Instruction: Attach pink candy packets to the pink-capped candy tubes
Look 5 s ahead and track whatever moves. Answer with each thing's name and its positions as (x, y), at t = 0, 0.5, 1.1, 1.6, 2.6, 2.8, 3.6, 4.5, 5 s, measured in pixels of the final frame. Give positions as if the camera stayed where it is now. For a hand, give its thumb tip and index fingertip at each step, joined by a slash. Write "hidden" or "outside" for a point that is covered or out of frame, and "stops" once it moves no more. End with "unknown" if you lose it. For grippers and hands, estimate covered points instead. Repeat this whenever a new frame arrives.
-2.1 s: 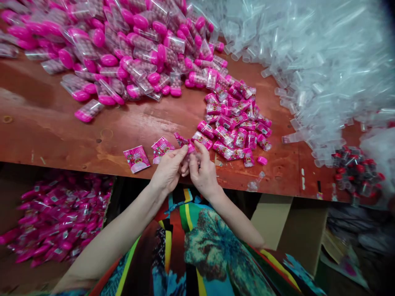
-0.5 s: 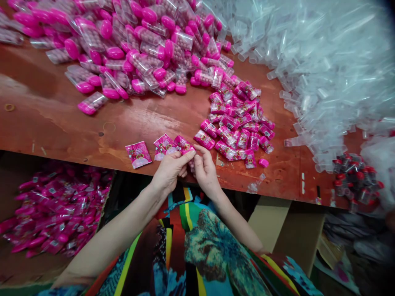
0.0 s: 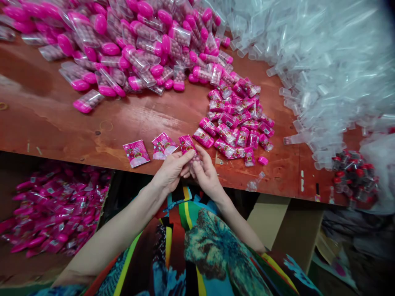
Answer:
pink-capped candy tube: (194, 160) (192, 159) (190, 158) (189, 154) (190, 149) (186, 152) (183, 157) (189, 157) (189, 157)
pink printed candy packet: (186, 144) (187, 142) (181, 141) (181, 140) (187, 145) (184, 148) (183, 157) (189, 157) (189, 157)
pink printed candy packet: (163, 146) (163, 146) (163, 146) (163, 146) (163, 146) (163, 146) (163, 146) (161, 144) (159, 134)
left hand: (198, 151)/(191, 162) (195, 147)/(193, 161) (189, 145)/(186, 159) (189, 146)/(189, 160) (194, 150)/(195, 155) (191, 150)/(185, 140) (193, 152)/(186, 144) (160, 153)/(161, 151) (159, 138)/(157, 149)

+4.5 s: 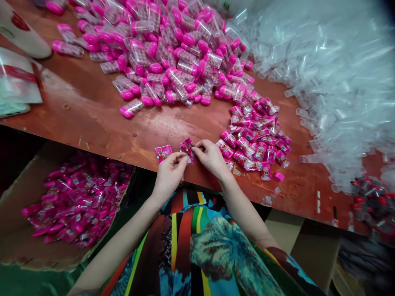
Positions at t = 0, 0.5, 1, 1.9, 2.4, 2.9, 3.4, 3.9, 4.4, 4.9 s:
pink printed candy packet: (188, 149) (190, 140) (181, 141) (183, 139) (172, 124) (176, 121) (178, 128) (187, 129) (191, 129) (196, 129)
pink-capped candy tube: hidden hidden hidden hidden hidden (203, 118) (205, 127) (203, 142) (204, 145) (206, 147)
left hand: (189, 157)/(188, 155) (191, 144)/(188, 153) (182, 142)/(177, 151) (190, 136)/(187, 144) (177, 121)/(168, 131) (178, 119)/(173, 123) (176, 124)/(174, 127) (188, 124)/(188, 131) (202, 133)/(197, 141) (207, 137)/(202, 147)
right hand: (193, 148)/(195, 152) (194, 142)/(198, 136) (195, 140)/(193, 138) (191, 137)/(189, 131) (210, 99)/(203, 93) (205, 118)/(203, 111) (200, 133)/(202, 121) (196, 149)/(203, 135) stops

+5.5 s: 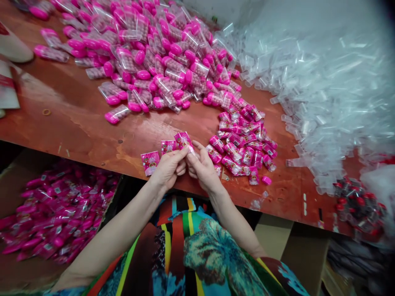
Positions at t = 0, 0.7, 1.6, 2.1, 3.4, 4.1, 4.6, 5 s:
pink printed candy packet: (169, 148) (169, 148) (165, 152) (162, 146) (181, 137) (183, 129) (161, 131) (136, 139)
left hand: (192, 149)/(188, 159) (194, 156)/(189, 169) (172, 169)/(176, 173) (169, 152)/(169, 151) (189, 142)/(181, 147) (184, 133)/(179, 142) (169, 138)/(163, 148) (146, 139)/(141, 147)
right hand: (187, 153)/(189, 143) (190, 158)/(192, 154) (174, 154)/(174, 146) (172, 151)/(169, 148) (186, 140)/(183, 135) (190, 135)/(186, 130) (156, 85)/(157, 78) (170, 125)/(167, 113)

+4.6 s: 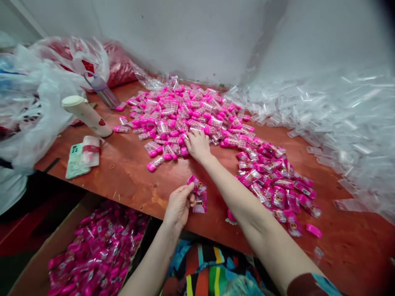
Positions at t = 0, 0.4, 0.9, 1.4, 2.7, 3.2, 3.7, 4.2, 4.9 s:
pink printed candy packet: (194, 183) (177, 189) (182, 186) (192, 194) (198, 196) (203, 199) (204, 198) (204, 199) (212, 203)
pink-capped candy tube: hidden (196, 159) (209, 187) (212, 196) (220, 204) (218, 206) (217, 208) stops
left hand: (198, 184)/(192, 192) (180, 186)/(175, 191) (182, 183)/(181, 187) (191, 187)/(190, 192) (201, 189)/(199, 193) (209, 193)/(207, 198) (215, 200)/(212, 208) (216, 203)/(215, 213) (222, 207)/(219, 216)
right hand: (185, 140)/(186, 134) (197, 169)/(194, 159) (207, 195)/(207, 180) (209, 202)/(211, 188) (219, 208)/(222, 194) (216, 210)/(220, 197) (212, 213)/(216, 198) (219, 213)/(217, 199) (218, 211)/(219, 201)

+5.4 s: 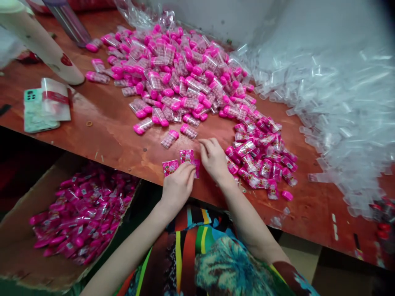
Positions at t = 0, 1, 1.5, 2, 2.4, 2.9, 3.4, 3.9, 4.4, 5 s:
pink-capped candy tube: (189, 132) hidden hidden hidden (215, 187) (197, 187) (214, 180) (218, 177) (210, 173) (215, 177)
pink printed candy packet: (196, 168) (196, 168) (196, 168) (196, 168) (194, 178) (192, 180) (197, 176) (201, 176) (191, 175) (197, 175)
pink printed candy packet: hidden hidden hidden hidden hidden hidden hidden (204, 186) (199, 173) (194, 176)
left hand: (194, 171)/(198, 167) (225, 184)/(225, 171) unknown

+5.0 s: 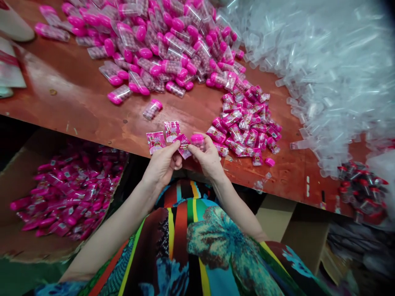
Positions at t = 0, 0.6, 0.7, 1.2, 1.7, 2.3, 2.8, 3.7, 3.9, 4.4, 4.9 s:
pink-capped candy tube: (197, 143) (200, 149) (197, 151) (195, 153) (196, 154) (195, 150) (187, 149) hidden hidden hidden hidden
pink printed candy packet: (180, 144) (183, 142) (183, 141) (186, 137) (186, 136) (192, 145) (185, 148) hidden hidden hidden hidden
pink printed candy packet: (185, 153) (185, 153) (185, 153) (185, 153) (185, 153) (185, 153) (185, 153) (178, 154) (177, 154) (180, 149) (175, 151)
left hand: (184, 141)/(180, 152) (181, 131)/(177, 144) (182, 131)/(178, 144) (190, 135)/(190, 153) (197, 140)/(193, 157) (205, 154)/(200, 167) (179, 156)/(179, 169) (180, 162)/(177, 173) (180, 163)/(176, 176) (185, 154)/(184, 160) (179, 156)/(174, 166)
right hand: (187, 144)/(193, 138) (200, 145)/(198, 145) (198, 146)/(196, 145) (197, 147)/(196, 140) (200, 152)/(199, 141) (202, 149)/(197, 145) (182, 160)/(182, 148) (185, 153)/(187, 154) (184, 152)/(187, 151) (188, 148)/(191, 147) (191, 144)/(188, 142)

